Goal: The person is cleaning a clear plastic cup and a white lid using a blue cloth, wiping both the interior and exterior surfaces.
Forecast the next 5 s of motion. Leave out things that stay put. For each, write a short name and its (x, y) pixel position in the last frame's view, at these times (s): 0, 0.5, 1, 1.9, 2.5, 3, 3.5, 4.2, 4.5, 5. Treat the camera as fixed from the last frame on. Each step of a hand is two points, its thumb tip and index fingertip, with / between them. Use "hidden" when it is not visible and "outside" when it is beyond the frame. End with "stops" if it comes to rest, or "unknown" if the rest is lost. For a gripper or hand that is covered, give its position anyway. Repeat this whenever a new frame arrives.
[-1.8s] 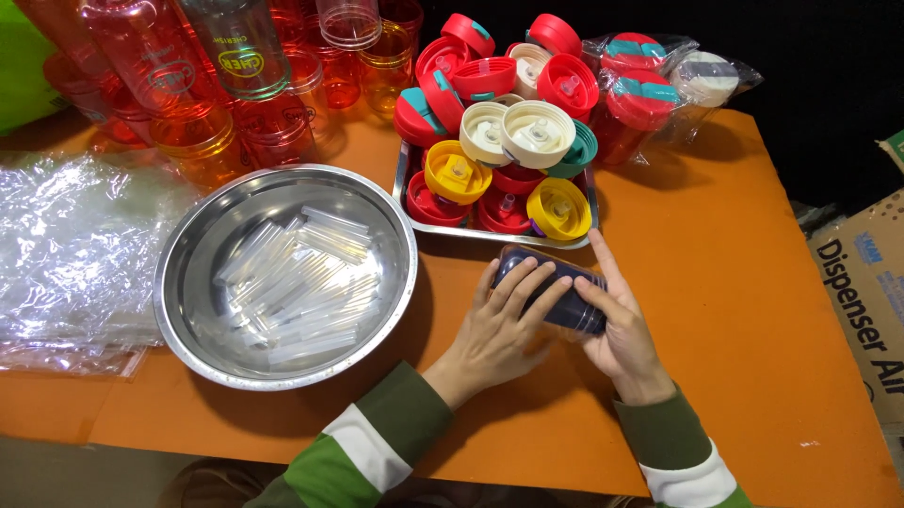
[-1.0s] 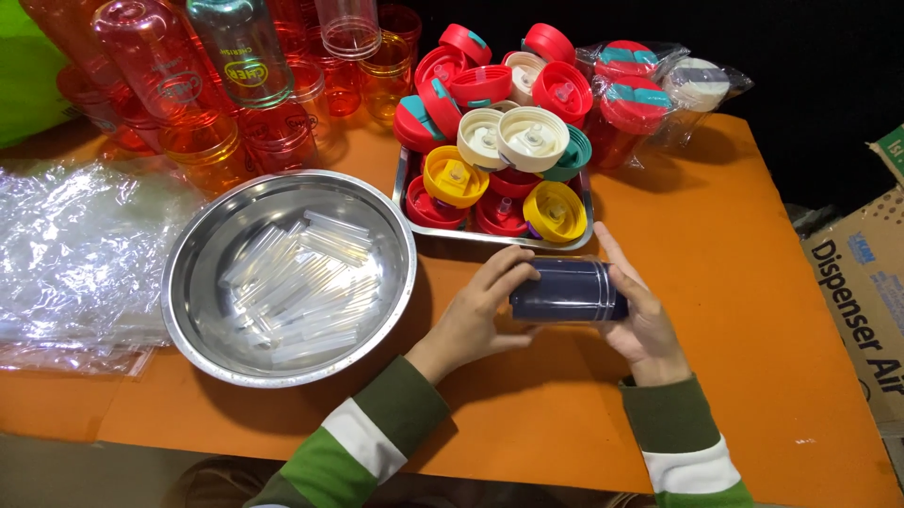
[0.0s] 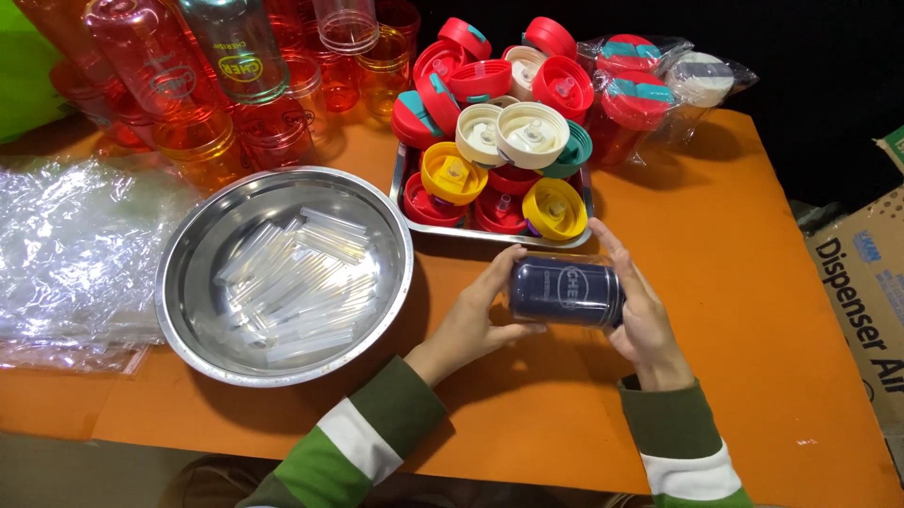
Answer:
clear plastic cup: (565, 291) (561, 278) (561, 291) (558, 287) (545, 283) (555, 290) stops
dark blue cloth: (565, 291) (561, 278) (563, 295) (560, 292) (548, 283) (559, 293) stops
left hand: (543, 329)/(527, 245) (533, 311)/(487, 227) (538, 331)/(543, 270) (532, 330)/(538, 265) (523, 304)/(505, 232) (536, 324)/(523, 242) (536, 328)/(532, 250) (534, 324)/(519, 244) (527, 312)/(514, 231) (529, 327)/(523, 246)
right hand: (622, 254)/(596, 222) (576, 306)/(601, 218) (594, 267)/(585, 223) (595, 264)/(590, 217) (564, 308)/(581, 223) (584, 282)/(591, 223) (588, 273)/(585, 228) (582, 283)/(596, 216) (575, 286)/(602, 214) (587, 269)/(597, 215)

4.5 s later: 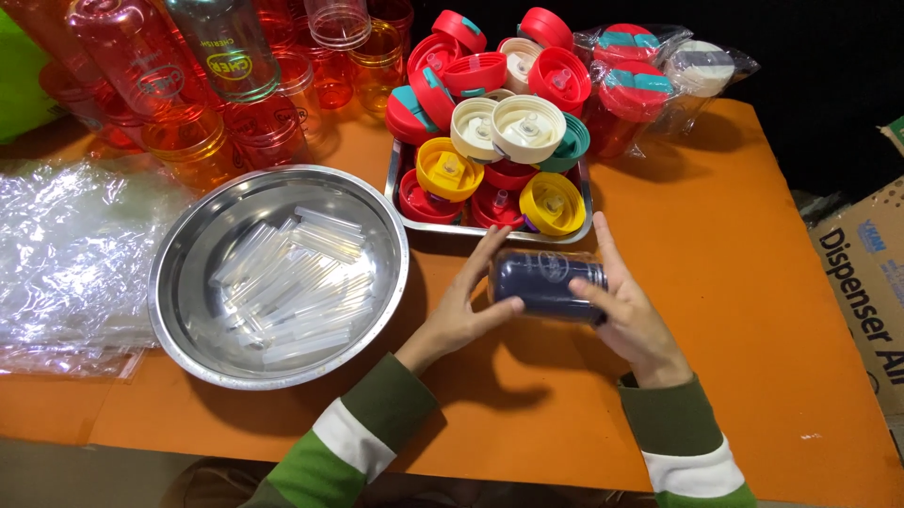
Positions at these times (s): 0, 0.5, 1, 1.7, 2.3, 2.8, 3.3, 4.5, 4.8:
left hand: (523, 310)/(509, 227) (526, 325)/(519, 242) (530, 302)/(504, 235) (531, 323)/(509, 244) (522, 293)/(488, 228) (525, 329)/(520, 239) (534, 327)/(518, 242) (539, 330)/(515, 238) (530, 311)/(508, 249)
right hand: (573, 282)/(599, 208) (584, 265)/(595, 209) (560, 306)/(591, 208) (552, 318)/(575, 216) (571, 301)/(594, 209) (590, 270)/(593, 212) (589, 280)/(590, 208) (565, 295)/(592, 208) (561, 317)/(590, 215)

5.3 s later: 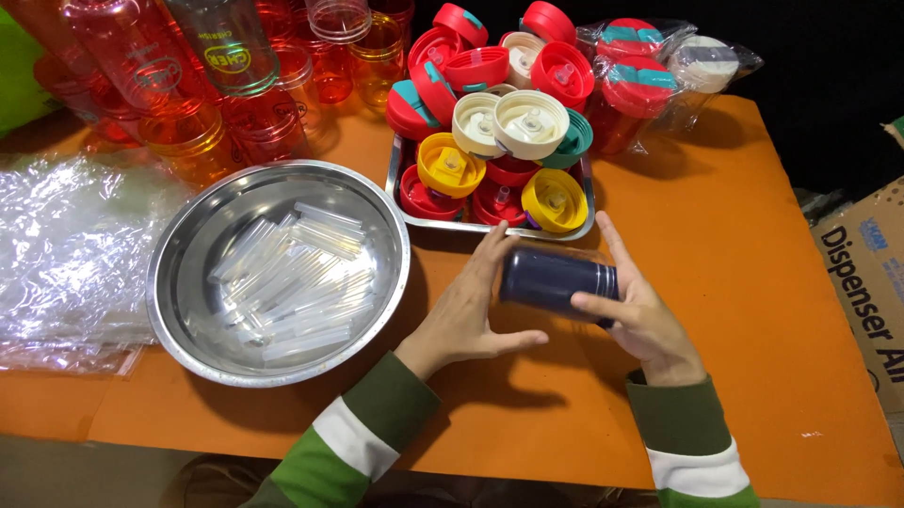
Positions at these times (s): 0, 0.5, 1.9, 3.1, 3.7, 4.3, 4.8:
clear plastic cup: (557, 281) (554, 291) (550, 291) (557, 282) (567, 296) (555, 288) (560, 287)
left hand: (548, 344)/(521, 235) (510, 312)/(521, 258) (527, 322)/(542, 268) (544, 326)/(536, 256) (552, 346)/(561, 283) (535, 331)/(523, 256) (550, 337)/(528, 254)
right hand: (573, 297)/(600, 210) (586, 271)/(593, 224) (576, 272)/(584, 224) (572, 290)/(595, 211) (587, 275)/(596, 219) (575, 302)/(591, 208) (581, 290)/(596, 211)

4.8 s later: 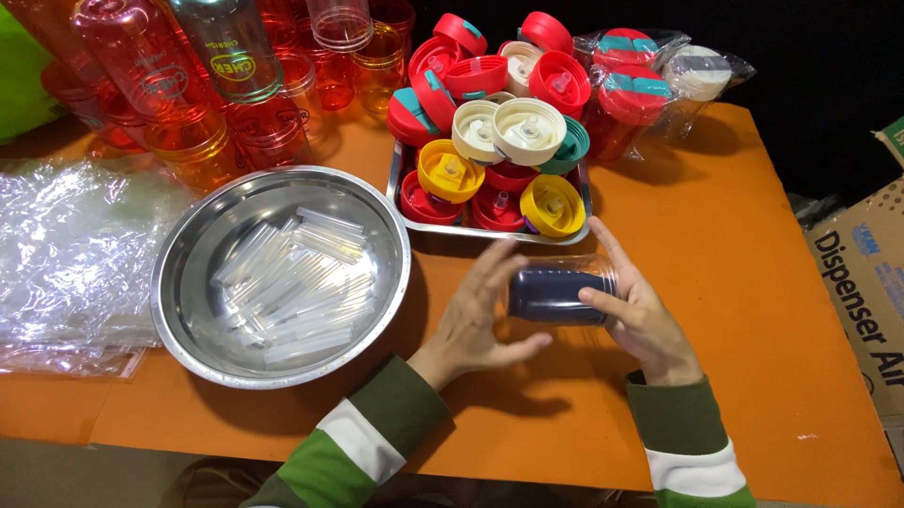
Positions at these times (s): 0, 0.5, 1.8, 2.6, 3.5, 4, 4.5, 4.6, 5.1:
clear plastic cup: (559, 289) (568, 287) (550, 278) (547, 281) (546, 294) (500, 254) (482, 249) (474, 251) (472, 251)
dark blue cloth: (559, 296) (564, 294) (547, 281) (547, 287) (545, 299) (638, 242) stops
left hand: (550, 338)/(528, 257) (532, 325)/(544, 270) (535, 301)/(502, 233) (535, 306)/(504, 233) (520, 326)/(517, 273) (517, 290)/(462, 220) (505, 278)/(438, 219) (500, 278)/(433, 217) (479, 271)/(471, 220)
right hand: (580, 293)/(594, 216) (590, 293)/(603, 214) (561, 302)/(590, 214) (559, 305)/(589, 210) (556, 306)/(583, 218) (661, 242)/(671, 204) (664, 237)/(660, 229) stops

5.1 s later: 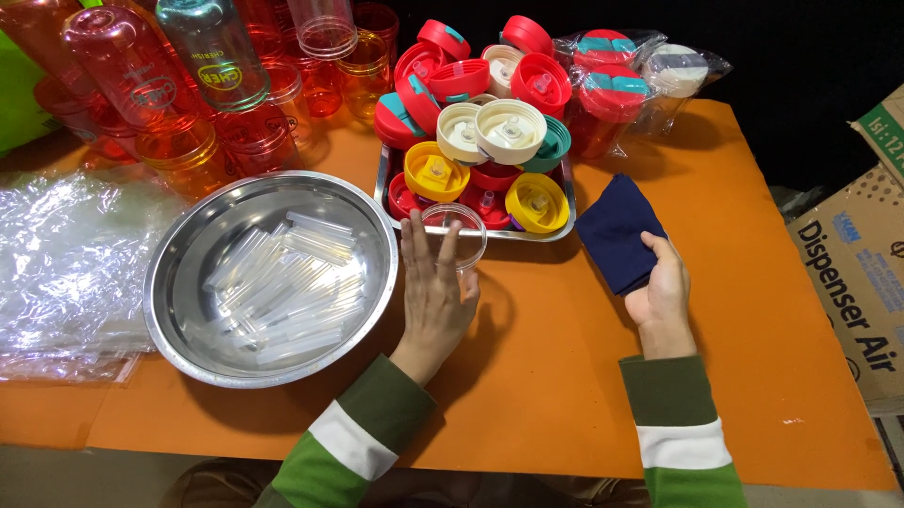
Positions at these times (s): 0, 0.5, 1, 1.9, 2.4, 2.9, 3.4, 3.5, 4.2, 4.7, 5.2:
dark blue cloth: (619, 234) (614, 236) (630, 220) (514, 270) (535, 265) (518, 266) (525, 261) (552, 243) (526, 255) (557, 240) (559, 257)
white lid with gray tab: (510, 131) (510, 131) (529, 131) (526, 267) (522, 281) (543, 274) (523, 295) (540, 294) (516, 292) (529, 283) (541, 286)
left hand: (467, 271)/(456, 220) (535, 199)/(536, 155) (516, 160)/(522, 140) (507, 266)/(516, 260) (505, 257)/(511, 262) (510, 266)/(526, 268) (511, 270)/(524, 275) (513, 273)/(526, 275) (495, 256)/(511, 244) (506, 261)/(517, 265) (531, 281)/(541, 288)
right hand: (646, 239)/(643, 223) (637, 239)/(637, 225) (642, 241)/(649, 212) (517, 327)/(505, 281) (536, 327)/(526, 279) (529, 325)/(510, 281) (536, 323)/(518, 278) (570, 295)/(559, 247) (529, 317)/(519, 271) (559, 297)/(555, 249) (583, 288)/(560, 267)

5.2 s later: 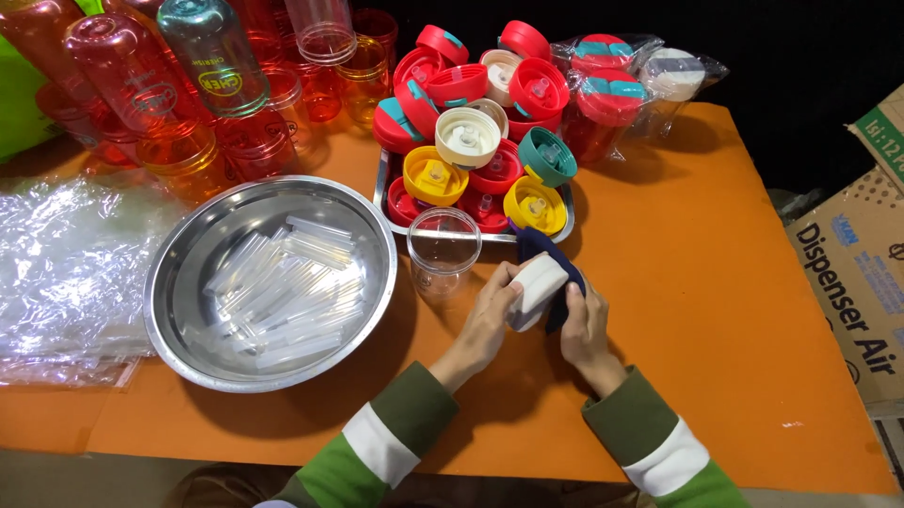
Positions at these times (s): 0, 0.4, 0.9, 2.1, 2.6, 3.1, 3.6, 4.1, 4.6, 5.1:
dark blue cloth: (554, 261) (527, 276) (516, 259) (555, 256) (571, 258) (535, 251) (552, 309) (532, 267) (560, 292) (575, 253)
white lid with gray tab: (534, 291) (530, 298) (525, 305) (557, 292) (551, 280) (525, 292) (539, 273) (547, 275) (554, 278) (549, 289)
left hand: (525, 286)/(535, 292) (515, 305)/(528, 296) (515, 302)/(527, 295) (550, 327)/(550, 267) (543, 308)/(536, 264) (536, 307)/(526, 258) (544, 296)/(531, 256) (536, 322)/(536, 269) (549, 305)/(541, 260) (548, 314)/(542, 270)
right hand: (578, 292)/(555, 272) (536, 331)/(520, 289) (550, 313)/(528, 273) (578, 288)/(568, 258) (590, 278)/(571, 260) (548, 302)/(538, 260) (566, 272)/(535, 270) (522, 326)/(512, 287) (593, 289)/(574, 271) (581, 304)/(581, 264)

